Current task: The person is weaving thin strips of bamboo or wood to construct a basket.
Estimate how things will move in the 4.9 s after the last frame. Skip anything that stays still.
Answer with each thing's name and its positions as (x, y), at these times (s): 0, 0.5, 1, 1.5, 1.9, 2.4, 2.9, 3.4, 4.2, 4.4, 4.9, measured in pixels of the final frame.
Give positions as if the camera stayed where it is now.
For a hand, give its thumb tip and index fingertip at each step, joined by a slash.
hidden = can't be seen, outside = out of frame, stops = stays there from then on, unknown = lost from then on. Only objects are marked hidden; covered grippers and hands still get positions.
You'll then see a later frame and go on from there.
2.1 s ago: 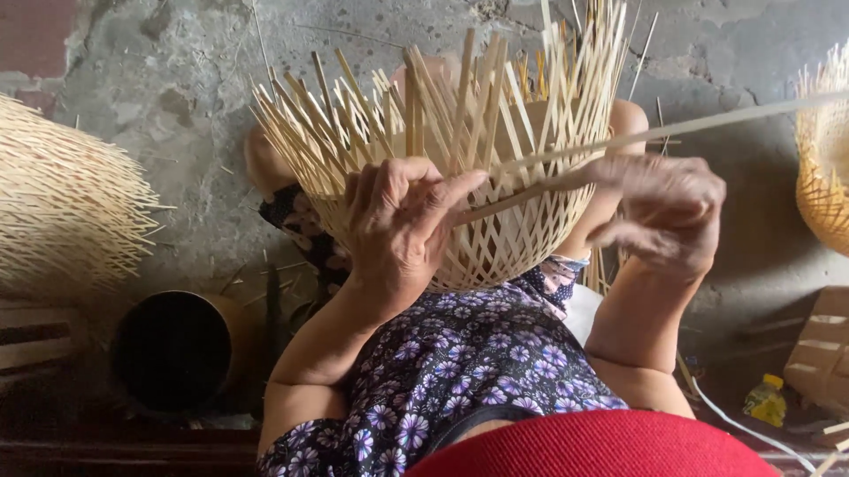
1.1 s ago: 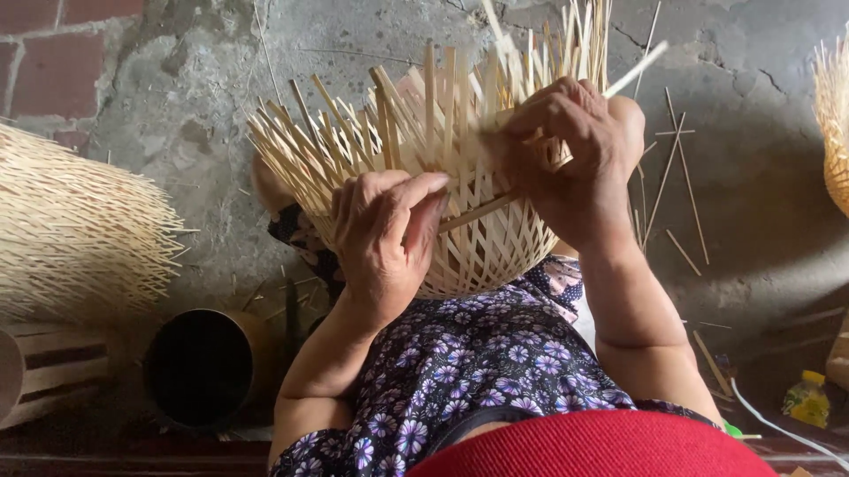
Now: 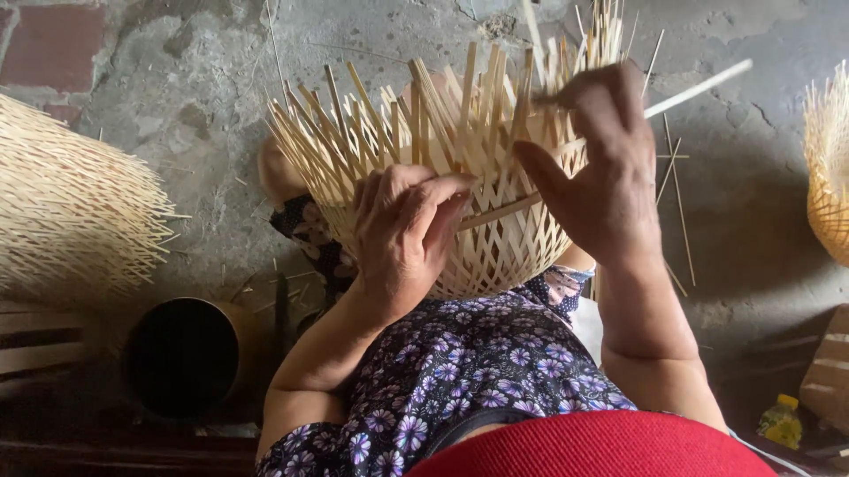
long thin bamboo strip: (650, 111) (653, 127) (640, 108) (663, 119) (634, 121) (618, 124) (617, 136) (604, 147) (593, 152) (630, 139) (676, 154)
left hand: (468, 193)/(462, 177) (469, 197)/(463, 176) (469, 189)/(453, 156) (477, 186)/(449, 153) (475, 188)/(447, 172) (466, 193)/(442, 171) (452, 217)/(406, 181) (454, 248)/(412, 201) (390, 220)/(372, 203) (307, 196)/(291, 167) (318, 193)/(309, 171)
right hand: (521, 132)/(547, 94) (499, 163)/(507, 132) (498, 156)/(503, 127) (483, 176)/(483, 146) (486, 161)/(509, 146) (465, 181)/(485, 153) (456, 175)/(479, 147) (441, 169)/(474, 133) (572, 119)/(614, 57) (683, 137)/(696, 124) (647, 159)/(644, 98)

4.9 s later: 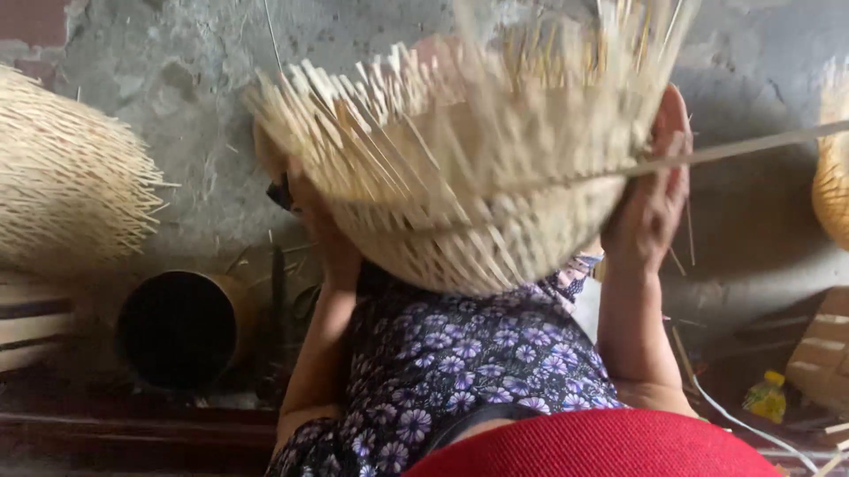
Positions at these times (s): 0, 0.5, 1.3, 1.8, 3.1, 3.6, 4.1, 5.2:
partly woven bamboo basket: (471, 166) (462, 168) (451, 178) (448, 182) (468, 177) (463, 180) (460, 181) (472, 170)
long thin bamboo strip: (690, 158) (674, 158) (651, 247) (644, 131) (715, 175) (704, 192) (700, 211) (722, 120)
left hand: (311, 182)/(302, 157) (463, 199)/(451, 174) (470, 198)/(451, 190) (467, 186)/(447, 184) (509, 190)/(495, 172) (507, 192)/(497, 176) (510, 196)/(499, 182) (508, 176)/(504, 161)
right hand: (661, 163)/(660, 97) (543, 162)/(558, 134) (463, 177)/(484, 149) (550, 163)/(549, 154) (499, 150)/(536, 106) (505, 143)/(543, 122) (538, 144)/(567, 124) (617, 125)/(640, 98)

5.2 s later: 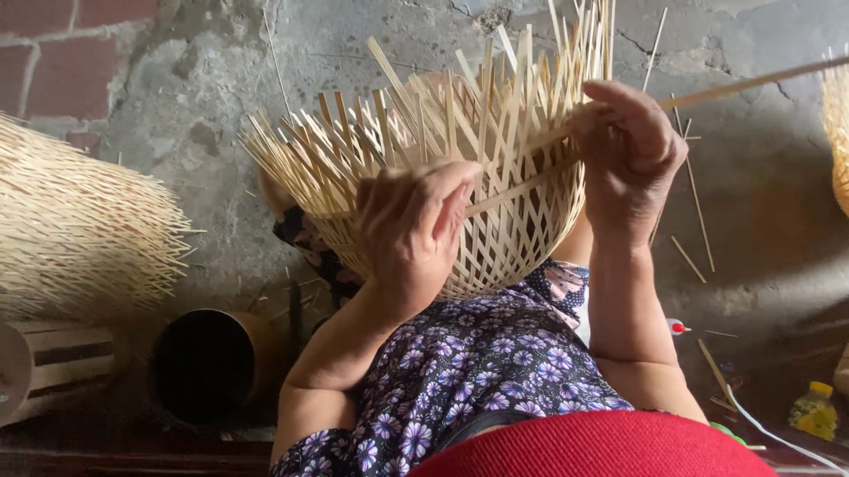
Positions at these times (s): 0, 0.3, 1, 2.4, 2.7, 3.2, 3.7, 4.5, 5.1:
long thin bamboo strip: (670, 103) (623, 121) (660, 85) (626, 105) (623, 108) (604, 115) (613, 112) (608, 105) (590, 117)
left hand: (476, 181)/(468, 167) (476, 184)/(474, 164) (478, 190)/(471, 170) (467, 190)/(446, 172) (463, 180)/(438, 172) (466, 186)/(447, 181) (461, 187)/(425, 147) (450, 188)/(411, 167) (448, 233)/(412, 208)
right hand: (579, 120)/(595, 92) (601, 132)/(633, 78) (528, 151)/(531, 144) (480, 167)/(493, 125) (475, 160)/(486, 143) (466, 166)/(465, 140) (468, 184)/(465, 154) (447, 182)/(451, 157) (436, 185)/(402, 97)

